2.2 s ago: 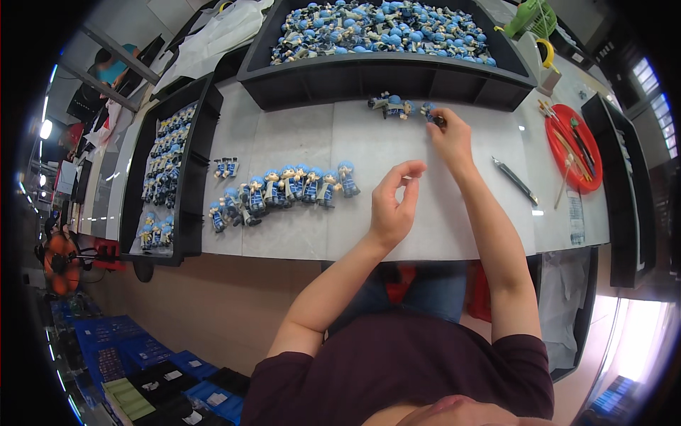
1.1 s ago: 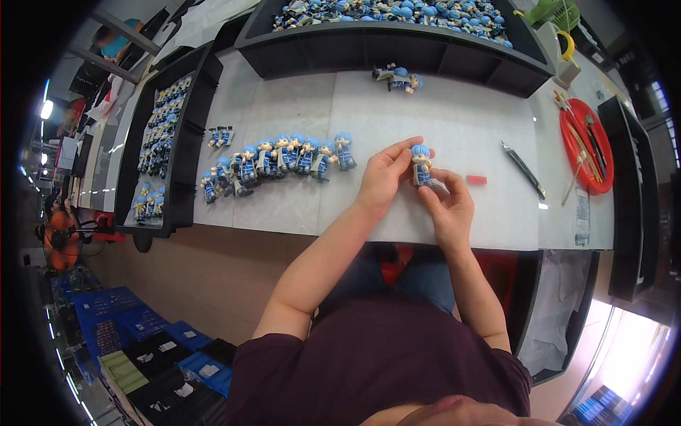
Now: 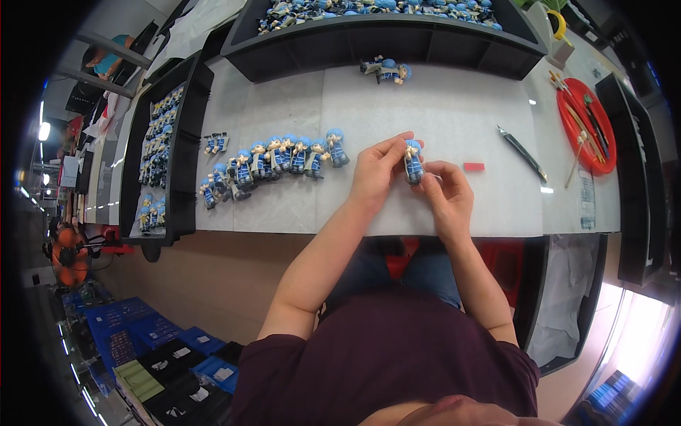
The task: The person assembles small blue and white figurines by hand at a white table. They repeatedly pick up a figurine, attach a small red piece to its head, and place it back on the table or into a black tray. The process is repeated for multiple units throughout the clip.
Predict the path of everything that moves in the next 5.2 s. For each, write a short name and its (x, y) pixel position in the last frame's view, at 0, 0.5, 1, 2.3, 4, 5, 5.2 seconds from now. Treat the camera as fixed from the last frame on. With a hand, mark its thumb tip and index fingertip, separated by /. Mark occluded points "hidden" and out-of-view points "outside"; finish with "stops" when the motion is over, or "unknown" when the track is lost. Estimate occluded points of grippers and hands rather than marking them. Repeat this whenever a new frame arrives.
left hand: (401, 139)/(412, 135) (405, 157)/(412, 131) (409, 164)/(414, 132) (404, 162)/(413, 132) (415, 168)/(424, 138) (402, 145)/(413, 131) (398, 142)/(411, 131)
right hand: (425, 176)/(427, 164) (438, 171)/(429, 162) (433, 175)/(426, 164) (435, 172)/(427, 164) (432, 171)/(434, 171) (420, 182)/(429, 160) (415, 186)/(427, 159)

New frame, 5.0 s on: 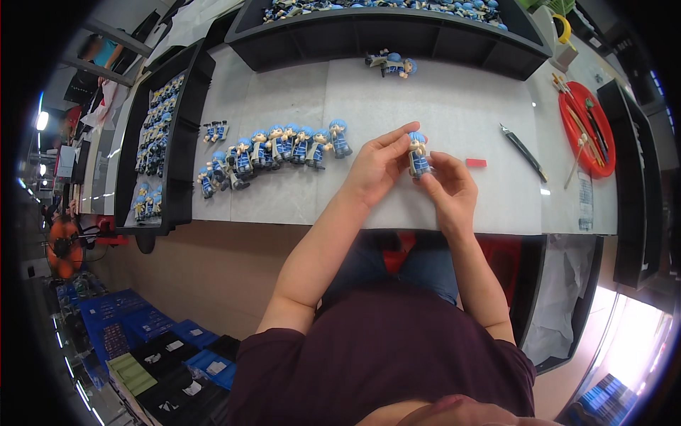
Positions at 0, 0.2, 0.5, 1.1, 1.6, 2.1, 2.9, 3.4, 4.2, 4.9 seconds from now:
blue-haired figurine: (418, 154) (416, 155) (416, 155) (418, 153) (425, 154) (427, 156) (564, 260) hidden hidden hidden
blue-haired figurine: (399, 68) (399, 68) (399, 68) (399, 68) (399, 68) (399, 68) (399, 68) (399, 68) (399, 68) (425, 110)
left hand: (405, 138)/(417, 125) (402, 135)/(415, 125) (402, 135)/(414, 125) (404, 135)/(416, 127) (407, 144)/(415, 122) (412, 148)/(422, 126) (494, 218)/(511, 204) (439, 183)/(449, 177) (447, 191)/(456, 185) (407, 77)/(412, 65)
right hand: (423, 176)/(432, 154) (417, 180)/(430, 153) (417, 181)/(430, 153) (420, 180)/(434, 155) (429, 183)/(445, 150) (425, 177)/(445, 153) (558, 267)/(567, 259) (543, 225)/(543, 226) (536, 223)/(537, 221) (481, 172)/(489, 156)

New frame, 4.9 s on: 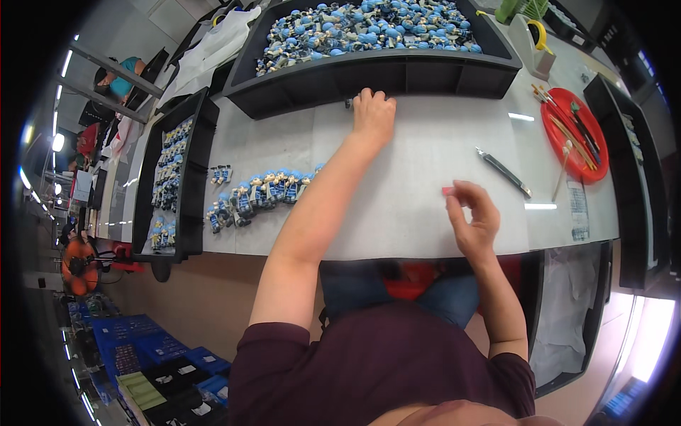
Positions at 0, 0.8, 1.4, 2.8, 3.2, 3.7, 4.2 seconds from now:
blue-haired figurine: (401, 146) (429, 192) (434, 196) stops
left hand: (387, 115)/(391, 103) (419, 175)/(429, 167) (424, 183)/(431, 173) stops
right hand: (453, 198)/(458, 183) (444, 210)/(444, 196) (433, 219)/(442, 197) (432, 220)/(444, 198) (432, 221)/(447, 201) stops

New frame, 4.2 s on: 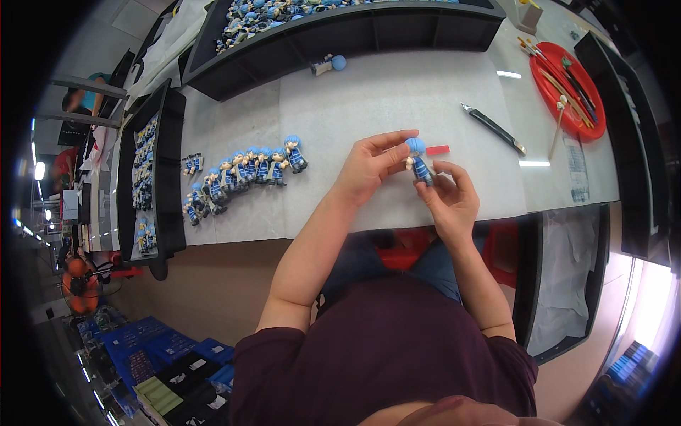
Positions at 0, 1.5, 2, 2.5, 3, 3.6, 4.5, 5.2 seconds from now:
blue-haired figurine: (418, 161) (582, 223) (537, 200) hidden hidden hidden hidden hidden
blue-haired figurine: (330, 65) (330, 65) (330, 65) (330, 65) (336, 65) (408, 145) (408, 149) (407, 152)
left hand: (405, 146)/(415, 134) (413, 195)/(427, 174) (409, 193)/(422, 171) (401, 137)/(408, 123) (354, 69)/(347, 57) (396, 131)/(394, 131) (394, 137)/(404, 122) (394, 136)/(405, 122)
right hand: (419, 188)/(432, 165) (576, 227)/(580, 226) (537, 198)/(538, 204) (539, 207)/(543, 203) (579, 214)/(584, 208) (431, 154)/(413, 148) (418, 173)/(430, 148) (414, 175)/(427, 150)

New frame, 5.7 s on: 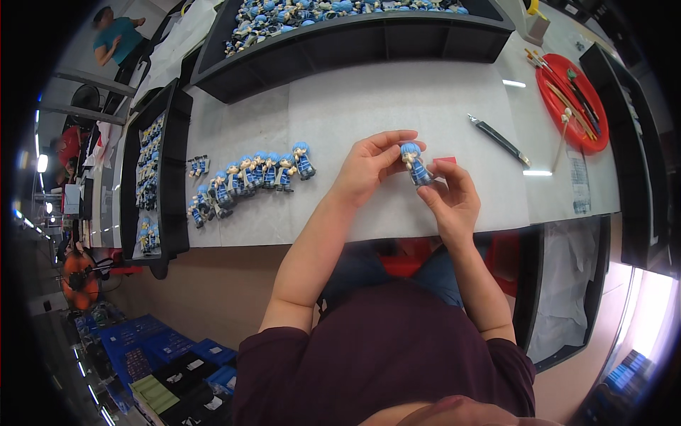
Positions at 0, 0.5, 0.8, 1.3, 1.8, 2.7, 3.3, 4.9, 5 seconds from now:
blue-haired figurine: (415, 164) (416, 165) (504, 179) (549, 219) hidden hidden hidden hidden hidden
blue-haired figurine: (302, 161) (302, 161) (302, 161) (302, 161) (302, 161) (302, 161) (362, 158) (398, 165) (398, 166)
left hand: (399, 145)/(414, 133) (402, 149)/(413, 140) (404, 167)/(410, 160) (396, 169)/(403, 158) (397, 173)/(403, 162) (379, 190)/(382, 177) (367, 160)/(362, 131) (385, 150)/(395, 138) (385, 151)/(395, 138)
right hand: (421, 190)/(437, 163) (418, 190)/(434, 167) (509, 196)/(528, 186) (550, 220)/(551, 223) (540, 205)/(540, 211) (593, 227)/(601, 227) (409, 200)/(414, 175) (406, 189)/(411, 170) (406, 190)/(411, 170)

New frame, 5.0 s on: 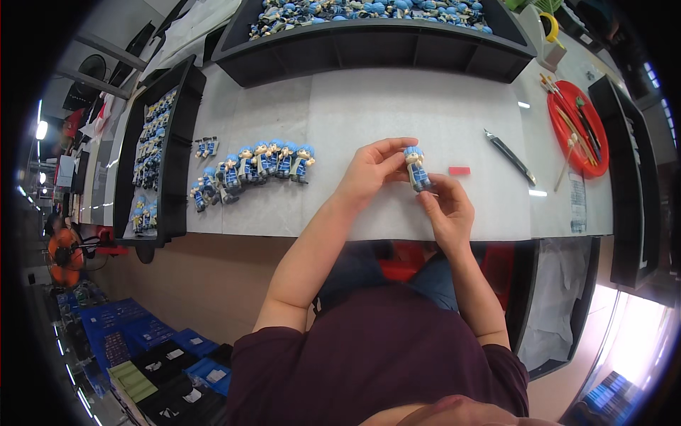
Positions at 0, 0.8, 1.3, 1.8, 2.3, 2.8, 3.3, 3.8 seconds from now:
small red block: (459, 170) (459, 170) (459, 170) (459, 170) (459, 170) (459, 170) (462, 174) (441, 172)
left hand: (406, 153)/(416, 143) (408, 158)/(420, 147) (408, 166)/(416, 144) (407, 172)/(419, 143) (410, 173)/(420, 143) (412, 173)/(417, 149) (421, 179)/(419, 166) (422, 186)/(416, 174)
right hand: (422, 194)/(429, 175) (429, 195)/(440, 172) (425, 196)/(446, 167) (426, 196)/(445, 169) (424, 197)/(444, 168) (450, 183)/(461, 162) (470, 172)/(463, 163) (442, 175)/(445, 162)

